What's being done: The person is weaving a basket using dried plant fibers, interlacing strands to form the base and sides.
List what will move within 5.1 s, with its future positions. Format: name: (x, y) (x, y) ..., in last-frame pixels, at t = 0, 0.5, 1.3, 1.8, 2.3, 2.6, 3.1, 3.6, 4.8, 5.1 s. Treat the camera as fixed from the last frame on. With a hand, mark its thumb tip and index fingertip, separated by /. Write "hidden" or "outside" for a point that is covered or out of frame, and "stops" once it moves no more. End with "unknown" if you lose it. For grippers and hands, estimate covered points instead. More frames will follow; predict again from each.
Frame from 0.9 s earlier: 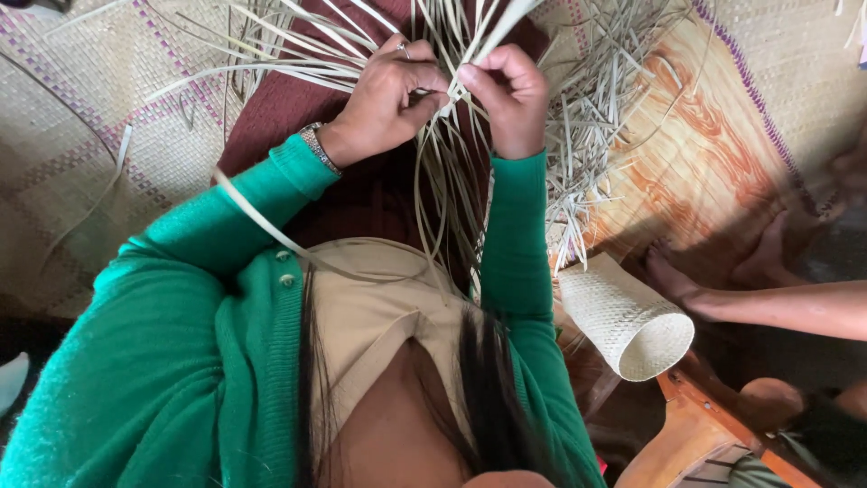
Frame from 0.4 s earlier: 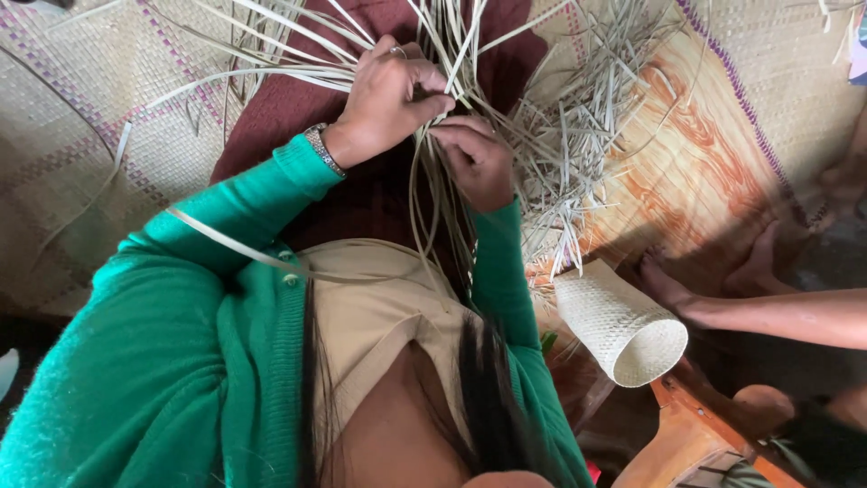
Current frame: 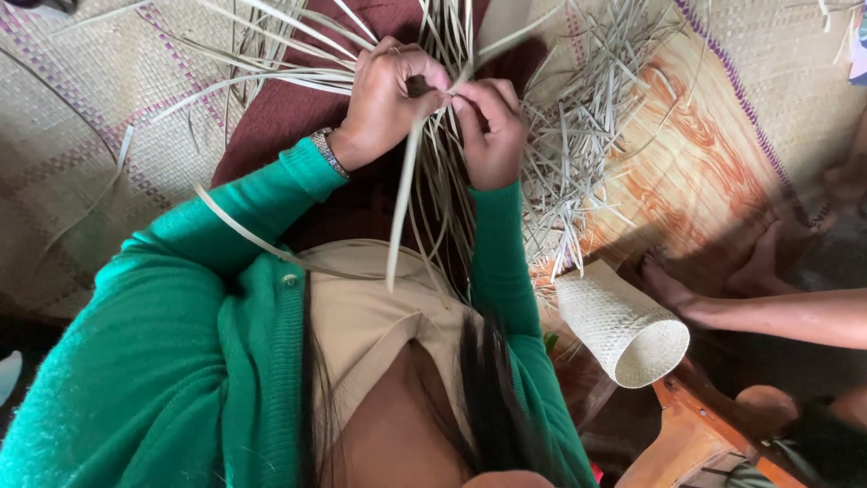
left hand: (442, 99)/(443, 90) (452, 78)/(431, 70) (440, 83)/(437, 72) (428, 86)/(429, 92) (428, 100)/(425, 106) (431, 101)/(433, 105) (431, 104)/(435, 109) (440, 117)/(441, 114) (443, 116)/(448, 99) (431, 106)/(440, 113)
right hand: (457, 104)/(455, 88) (457, 104)/(458, 92) (463, 97)/(461, 80) (457, 101)/(465, 88) (432, 131)/(453, 104) (460, 103)/(459, 97) (440, 138)/(436, 127) (462, 102)/(461, 94) (455, 120)/(452, 111) (472, 105)/(485, 83)

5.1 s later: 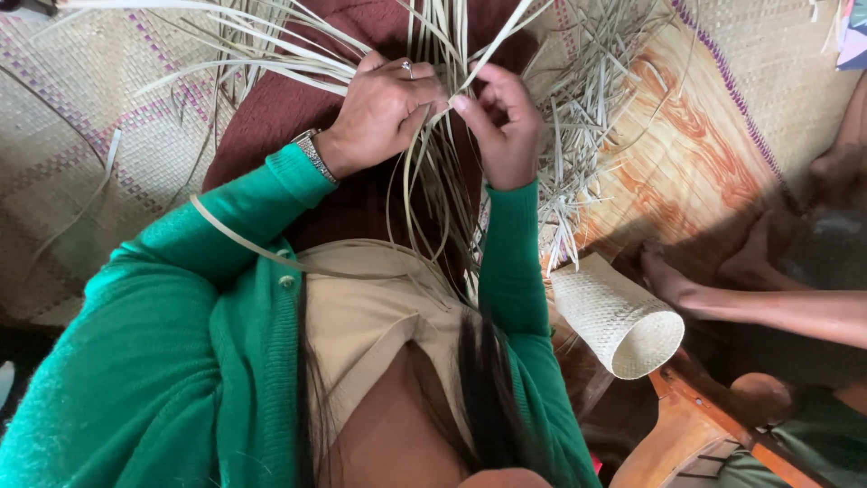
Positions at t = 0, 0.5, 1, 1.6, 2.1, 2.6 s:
partly woven basket with long fiber strands: (440, 114) (434, 112) (429, 106) (427, 96) (405, 100) (434, 89)
left hand: (420, 103)/(430, 110) (435, 93)/(433, 96) (440, 81)/(430, 94) (305, 119)/(334, 98) (352, 78)/(452, 15) unknown
right hand: (462, 101)/(475, 79) (430, 127)/(429, 116) (406, 129)/(503, 54) (404, 133)/(462, 78) (417, 149)/(438, 72) (474, 156)/(469, 107)

